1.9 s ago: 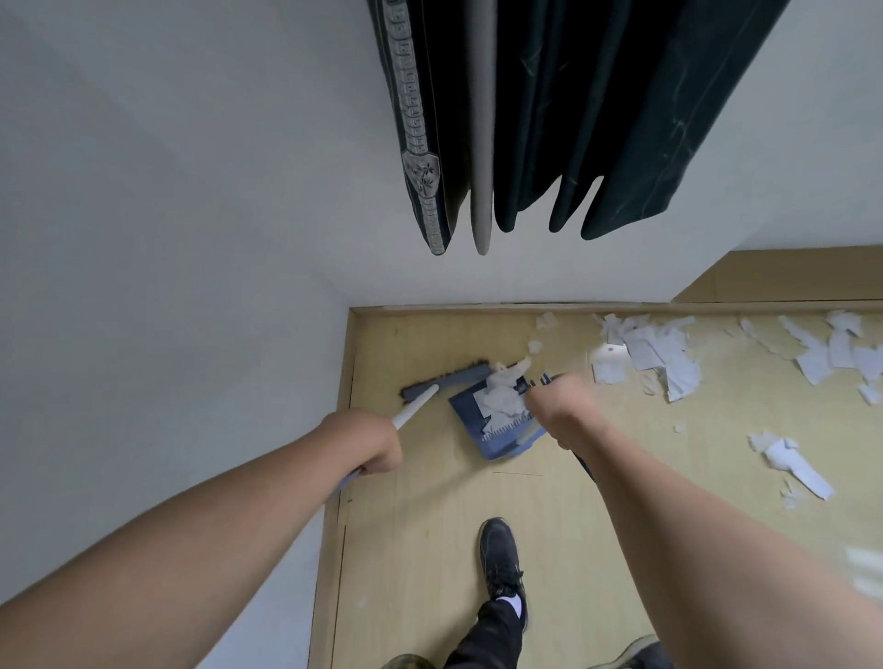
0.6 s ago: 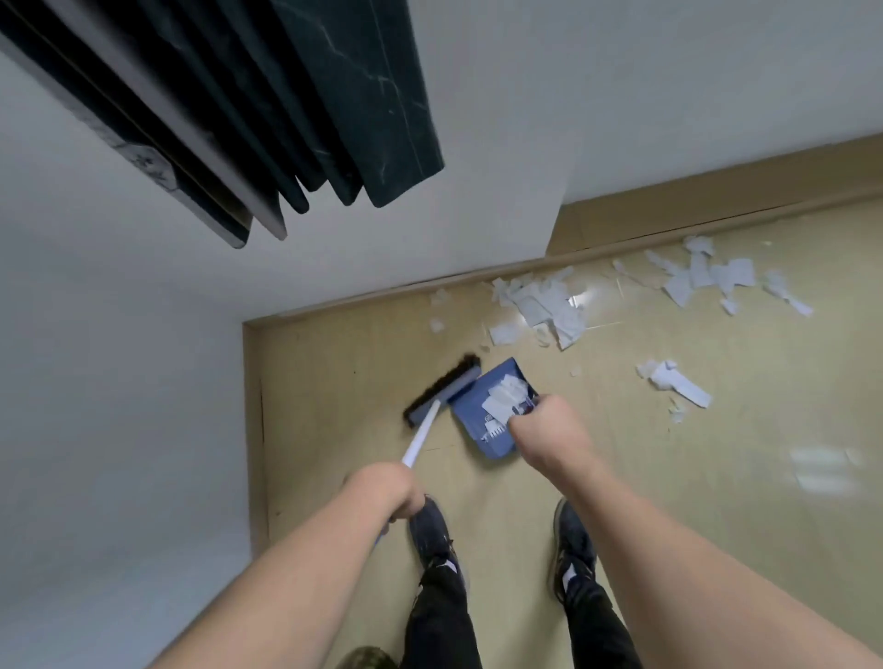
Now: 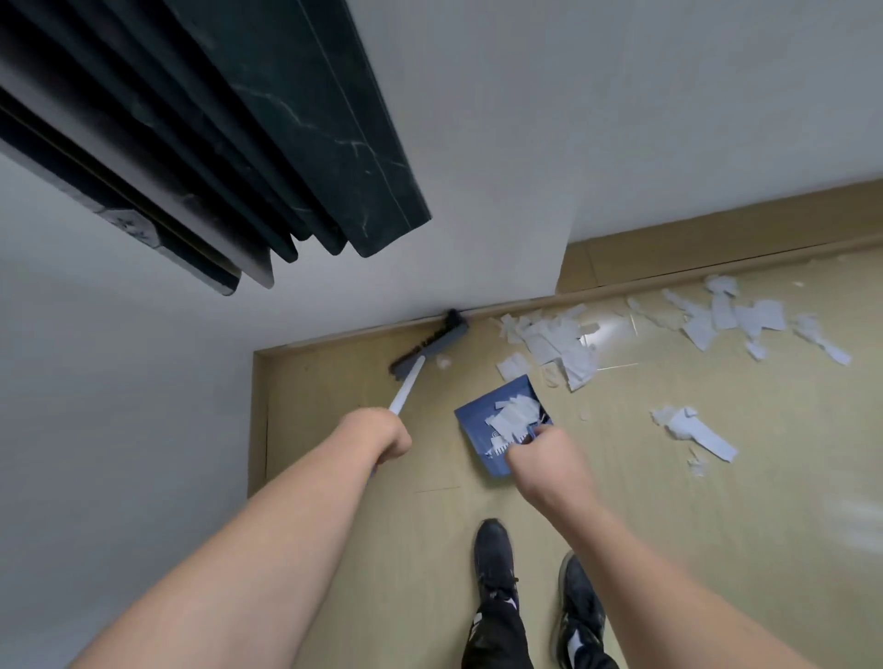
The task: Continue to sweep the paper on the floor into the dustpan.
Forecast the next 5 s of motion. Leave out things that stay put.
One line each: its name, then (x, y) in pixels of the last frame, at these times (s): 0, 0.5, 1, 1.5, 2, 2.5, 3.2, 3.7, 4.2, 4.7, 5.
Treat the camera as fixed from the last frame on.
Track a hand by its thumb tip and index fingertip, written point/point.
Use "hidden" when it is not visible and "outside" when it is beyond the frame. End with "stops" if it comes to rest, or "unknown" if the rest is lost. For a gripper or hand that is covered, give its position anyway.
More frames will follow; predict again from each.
blue broom with white shaft: (407, 386) (410, 442) (405, 417) (419, 416) (433, 467) (698, 586) outside outside outside outside outside
blue long-handled dustpan: (502, 423) (499, 422) (484, 408) (477, 405) (534, 459) outside outside outside outside outside outside
bunch of white paper scraps: (512, 419) (505, 422) (489, 401) (482, 399) (540, 460) outside outside outside outside outside outside
left hand: (376, 450)/(372, 449) (333, 503)/(333, 509) (333, 471)/(336, 478) (381, 470)/(372, 479) (379, 561)/(381, 559) outside outside outside outside outside outside
right hand: (525, 462)/(526, 461) (524, 458)/(523, 459) (513, 424)/(518, 418) (506, 418)/(511, 417) (624, 512)/(638, 522) outside outside outside outside outside outside

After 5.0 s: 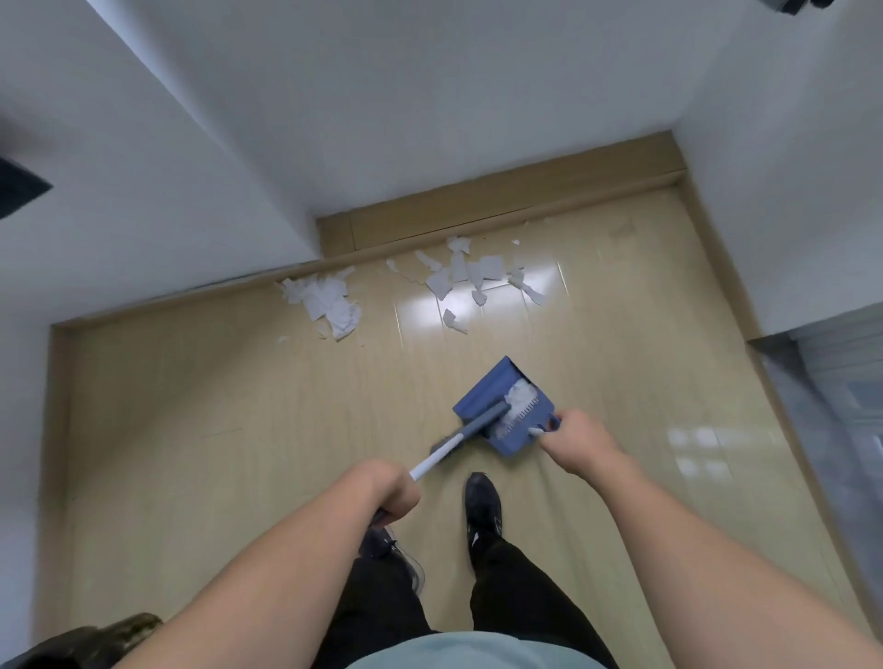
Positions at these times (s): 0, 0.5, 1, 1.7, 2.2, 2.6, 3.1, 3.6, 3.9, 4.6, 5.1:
blue broom with white shaft: (436, 457) (405, 341) (450, 437) (502, 302) (490, 352) (477, 328) (438, 393) (465, 465) (387, 449) (61, 628) outside
blue long-handled dustpan: (505, 407) (509, 403) (522, 396) (548, 358) (549, 348) (537, 370) (535, 418) (513, 434) (469, 428) (142, 565) outside
bunch of white paper scraps: (517, 401) (508, 400) (546, 393) (554, 351) (546, 358) (539, 364) (535, 417) (494, 428) (466, 435) (89, 621) outside
left hand: (373, 515)/(374, 518) (379, 393)/(376, 402) (380, 477)/(382, 486) (478, 343)/(473, 350) (442, 366)/(438, 371) (439, 359)/(435, 361) (399, 446)/(398, 446) (397, 515)/(400, 523) (341, 529)/(345, 535) outside outside
right hand: (551, 438)/(556, 442) (551, 402)/(555, 404) (554, 420)/(569, 442) (606, 348)/(591, 364) (576, 339)/(561, 359) (571, 376)/(555, 401) (596, 425)/(600, 454) (563, 442)/(561, 476) (473, 475)/(499, 481) (228, 609)/(225, 608) outside

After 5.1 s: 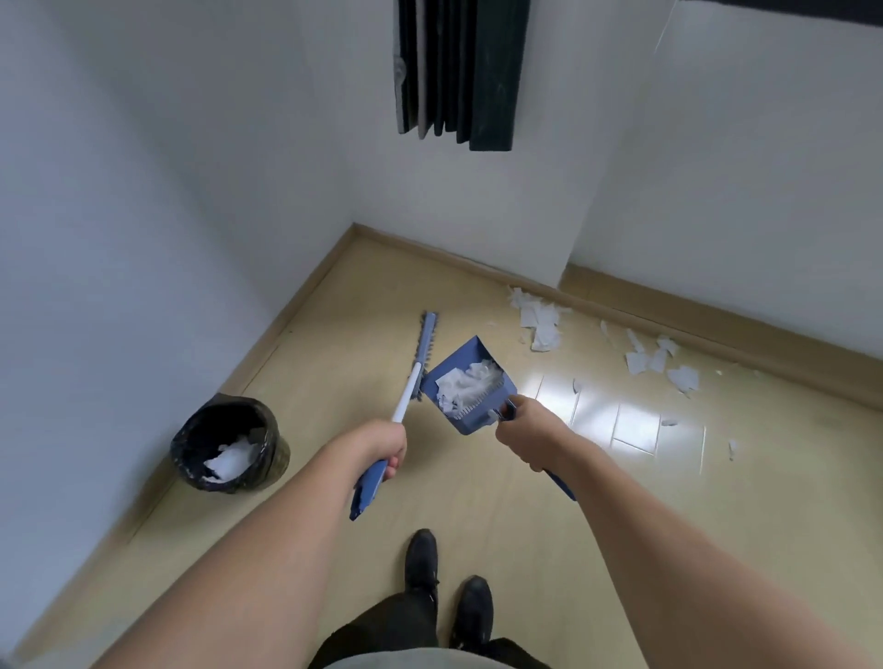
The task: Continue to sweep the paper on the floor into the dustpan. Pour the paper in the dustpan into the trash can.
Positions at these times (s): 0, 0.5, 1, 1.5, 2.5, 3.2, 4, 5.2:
blue broom with white shaft: (406, 396) (275, 445) (34, 470) outside outside outside outside (481, 369)
blue long-handled dustpan: (469, 386) (330, 450) (52, 485) outside outside outside (82, 472) (552, 502)
bunch of white paper scraps: (466, 388) (384, 419) (234, 410) (153, 430) (133, 473) (136, 497) (136, 497) hidden
left hand: (388, 458)/(393, 457) (264, 513)/(273, 512) (36, 541)/(20, 551) outside outside outside outside (495, 402)/(503, 409)
right hand: (509, 426)/(505, 427) (382, 479)/(376, 488) (134, 594)/(120, 594) (21, 667)/(33, 632) (49, 667)/(46, 630) (44, 646)/(37, 609) (123, 574)/(129, 564) (651, 459)/(649, 457)

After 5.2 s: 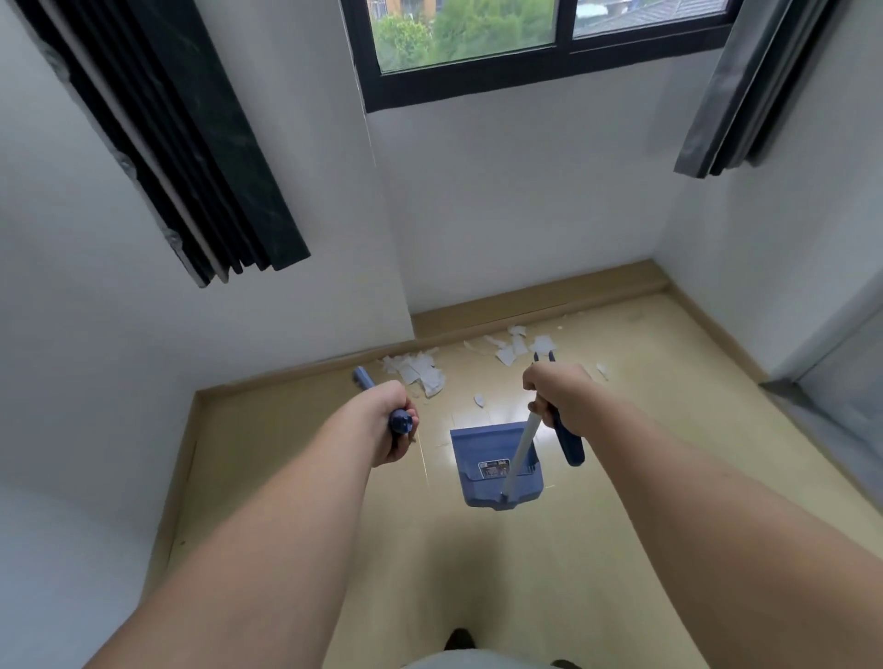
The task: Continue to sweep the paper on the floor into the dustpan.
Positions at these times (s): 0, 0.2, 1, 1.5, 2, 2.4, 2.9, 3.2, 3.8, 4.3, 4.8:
blue broom with white shaft: (384, 401) (437, 347) (565, 273) (552, 281) (639, 282) (689, 279) (643, 251) (576, 248) (594, 234) (602, 214) (653, 217)
blue long-handled dustpan: (497, 465) (531, 414) (654, 291) (664, 278) (707, 269) (721, 264) (709, 248) (649, 236) (615, 224) (646, 216) (684, 213)
bunch of white paper scraps: (517, 346) (517, 346) (517, 346) (517, 346) (517, 346) (517, 346) (517, 346) (517, 346) (612, 219) (647, 215) (686, 215)
left hand: (410, 420)/(417, 418) (453, 374)/(465, 373) (568, 298)/(575, 290) (554, 299)/(565, 295) (657, 300)/(662, 300) (689, 290)/(686, 299) (643, 268)/(646, 270) (582, 261)/(583, 262) (590, 241)/(590, 249) (600, 221)/(598, 231) (643, 219)/(638, 230)
right hand: (531, 386)/(530, 386) (572, 348)/(573, 348) (676, 264)/(676, 266) (691, 265)/(693, 266) (737, 263)/(738, 263) (725, 256)/(730, 254) (726, 243)/(728, 241) (670, 234)/(674, 231) (633, 220)/(634, 218) (672, 217)/(675, 213) (709, 218)/(714, 212)

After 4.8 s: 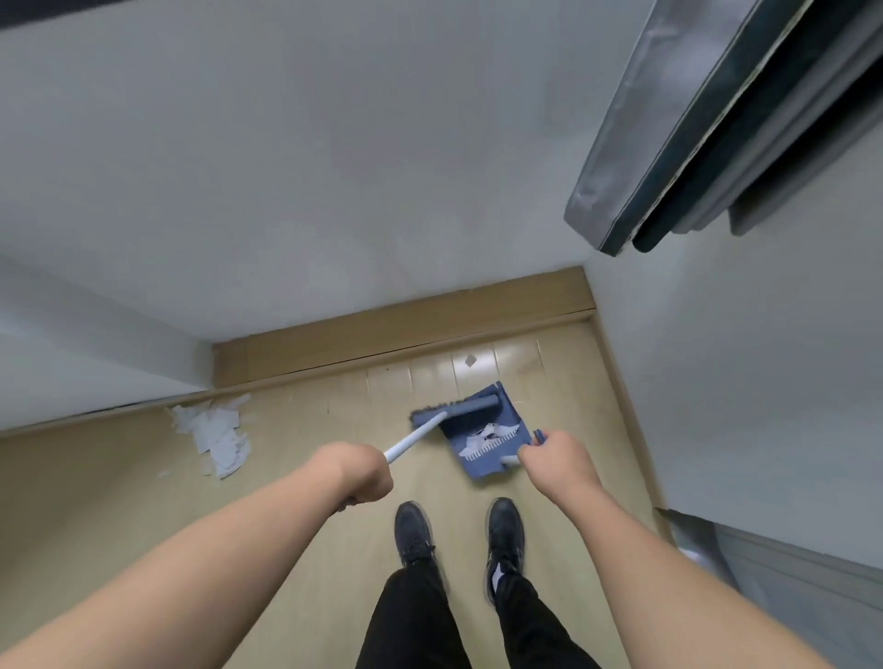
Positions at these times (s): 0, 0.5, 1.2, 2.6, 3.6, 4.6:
blue broom with white shaft: (413, 437) (474, 447) (514, 430) (443, 509) outside outside
blue long-handled dustpan: (486, 432) (551, 433) (581, 431) (530, 455) (70, 578) outside
bunch of white paper scraps: (487, 440) (556, 439) (585, 435) (537, 463) (75, 589) outside
left hand: (357, 484)/(357, 487) (431, 491)/(422, 497) (479, 474)/(473, 475) (409, 578)/(404, 575) outside outside
right hand: (533, 455)/(539, 457) (602, 453)/(611, 456) (624, 452)/(632, 458) (558, 466)/(558, 471) (123, 546)/(111, 554) (37, 534)/(23, 546)

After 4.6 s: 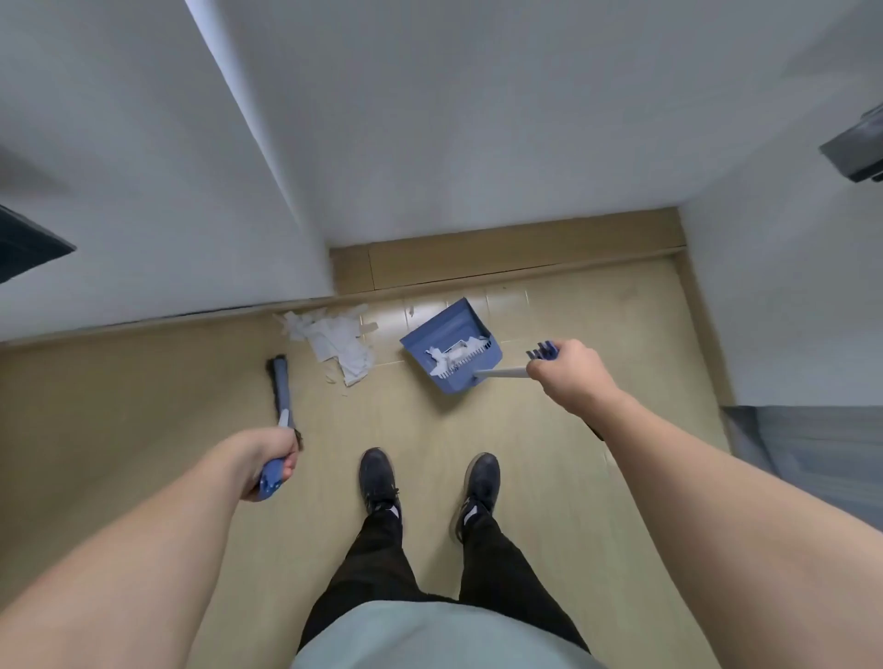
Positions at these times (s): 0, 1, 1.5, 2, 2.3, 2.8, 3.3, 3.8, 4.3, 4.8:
blue broom with white shaft: (284, 418) (397, 427) (435, 397) (555, 472) (554, 403) (618, 468) (599, 475) (704, 534) (767, 506) (857, 545)
blue long-handled dustpan: (453, 346) (483, 391) (542, 417) (612, 435) (660, 435) (670, 431) (716, 462) (782, 482) (839, 496) outside
bunch of white paper scraps: (457, 356) (481, 397) (543, 424) (620, 442) (665, 443) (670, 439) (717, 468) (785, 487) (840, 502) outside
left hand: (275, 467)/(282, 465) (346, 476)/(343, 480) (391, 449)/(381, 439) (509, 526)/(501, 535) (535, 456)/(523, 462) (579, 511)/(568, 518) (575, 545)/(586, 550) (727, 599)/(733, 601) (771, 581)/(766, 582) (861, 611)/(835, 605)
right hand: (541, 364)/(546, 371) (522, 422)/(524, 421) (589, 460)/(589, 463) (645, 449)/(644, 448) (688, 452)/(697, 456) (701, 437)/(703, 441) (796, 492)/(822, 506) (839, 492)/(848, 496) outside outside

